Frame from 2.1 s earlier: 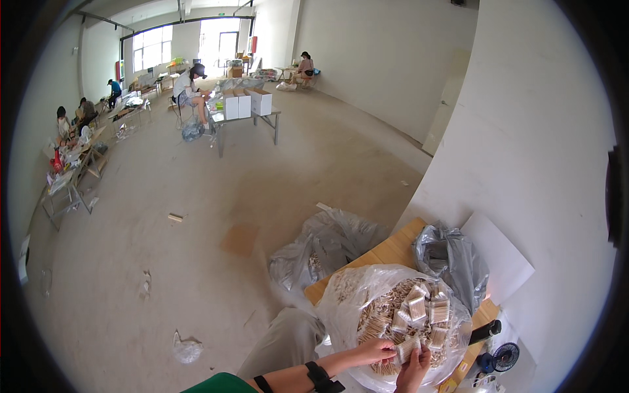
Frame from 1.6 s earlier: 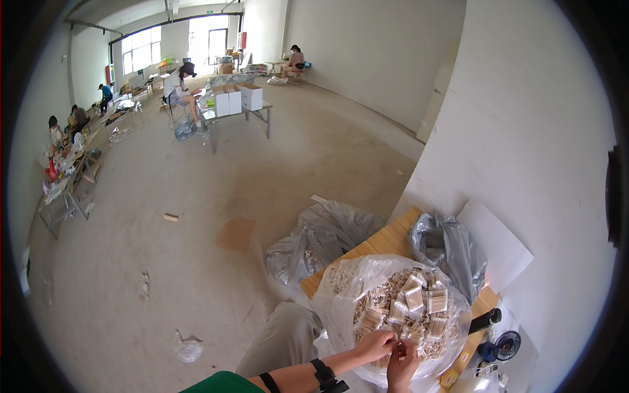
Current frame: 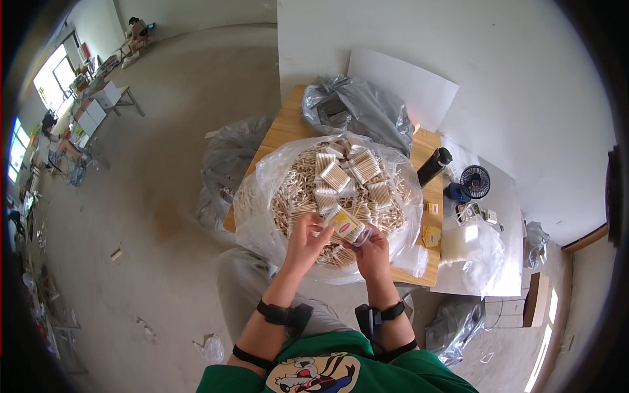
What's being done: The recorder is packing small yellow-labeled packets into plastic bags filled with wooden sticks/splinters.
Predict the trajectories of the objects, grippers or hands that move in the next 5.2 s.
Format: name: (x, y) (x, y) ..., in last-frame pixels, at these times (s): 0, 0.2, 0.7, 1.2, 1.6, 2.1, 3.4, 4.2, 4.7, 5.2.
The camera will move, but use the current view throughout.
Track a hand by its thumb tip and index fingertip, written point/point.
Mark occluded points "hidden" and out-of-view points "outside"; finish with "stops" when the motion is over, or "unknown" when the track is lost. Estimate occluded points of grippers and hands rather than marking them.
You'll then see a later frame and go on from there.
small clear plastic bag: (348, 227) (341, 226) (339, 231) (330, 226) (334, 234) (310, 223) (327, 230) (399, 260) (410, 253) (414, 260)
bunch of wooden cotton swabs: (345, 225) (340, 228) (338, 235) (332, 230) (337, 236) (337, 223) stops
small yellow label: (345, 227) (342, 226) (338, 227) (335, 228) (336, 236) (315, 222) (434, 233) stops
left hand: (330, 227)/(324, 223) (331, 228)/(328, 223) (335, 229)/(330, 230) (313, 217)/(309, 221) (325, 223)/(317, 231) (296, 211)/(292, 219) (310, 217)/(302, 226) (381, 252)/(375, 254) (339, 231)/(335, 234) (328, 206)/(314, 198)
right hand: (360, 233)/(356, 225) (363, 231)/(360, 221) (350, 224)/(348, 225) (353, 224)/(343, 227) (353, 226)/(348, 232) (350, 208)/(349, 215) (435, 236)/(440, 233) (410, 266)/(417, 257) (410, 252)/(420, 241) (396, 257)/(405, 241)

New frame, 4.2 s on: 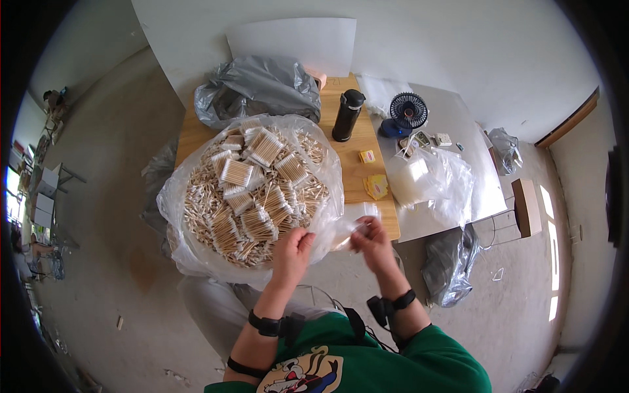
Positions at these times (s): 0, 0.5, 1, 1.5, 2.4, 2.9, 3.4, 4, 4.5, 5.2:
small clear plastic bag: (332, 235) (355, 216) (362, 220) stops
small clear plastic bag: (239, 199) (239, 199) (241, 196) (236, 203) (252, 248) (261, 250) (259, 240) (249, 225) (246, 235) (244, 233)
bunch of wooden cotton swabs: (239, 199) (239, 199) (242, 196) (239, 201) (261, 245) hidden hidden (259, 217) (262, 230) (265, 225)
left hand: (310, 234)/(305, 237) (256, 229)/(256, 233) (246, 205)/(230, 202) (236, 214)/(225, 209) (244, 234)/(250, 245) (258, 244)/(257, 247) (255, 247)/(251, 250) (233, 237)/(232, 230) (247, 239)/(239, 235) (219, 231)/(224, 235)
right hand: (354, 233)/(358, 221) (357, 213)/(363, 198) (345, 222)/(349, 203) (342, 220)/(340, 211) (255, 246)/(249, 243) (262, 252)/(258, 246) (267, 238)/(263, 226) (271, 227)/(268, 216) (254, 228)/(254, 225) (261, 222)/(256, 225)

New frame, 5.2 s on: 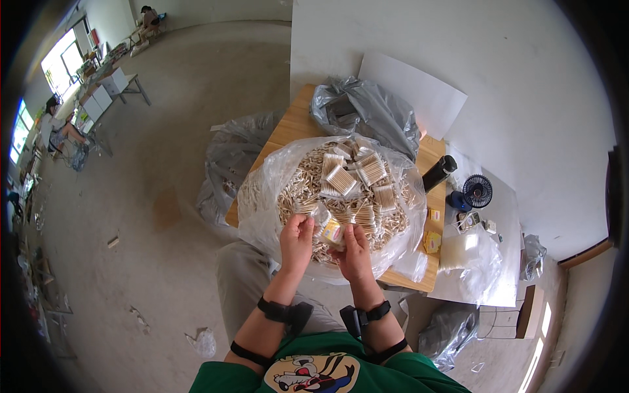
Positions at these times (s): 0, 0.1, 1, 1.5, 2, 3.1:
small clear plastic bag: (329, 229) (331, 228) (299, 220) (281, 218) (279, 223) (395, 272)
bunch of wooden cotton swabs: (333, 232) (338, 230) (354, 225) (339, 217) (339, 217) hidden
small yellow label: (333, 231) (337, 229) (352, 222) (319, 215) (359, 215) (445, 239)
left hand: (310, 217)/(310, 222) (312, 218)/(311, 223) (277, 209)/(274, 218) (259, 208)/(258, 218) (261, 214)/(262, 220) (388, 257)/(384, 261)
right hand: (349, 227)/(341, 228) (353, 225)/(347, 226) (369, 212)/(363, 220) (334, 213)/(341, 207) (367, 220)/(368, 219) (414, 269)/(411, 263)

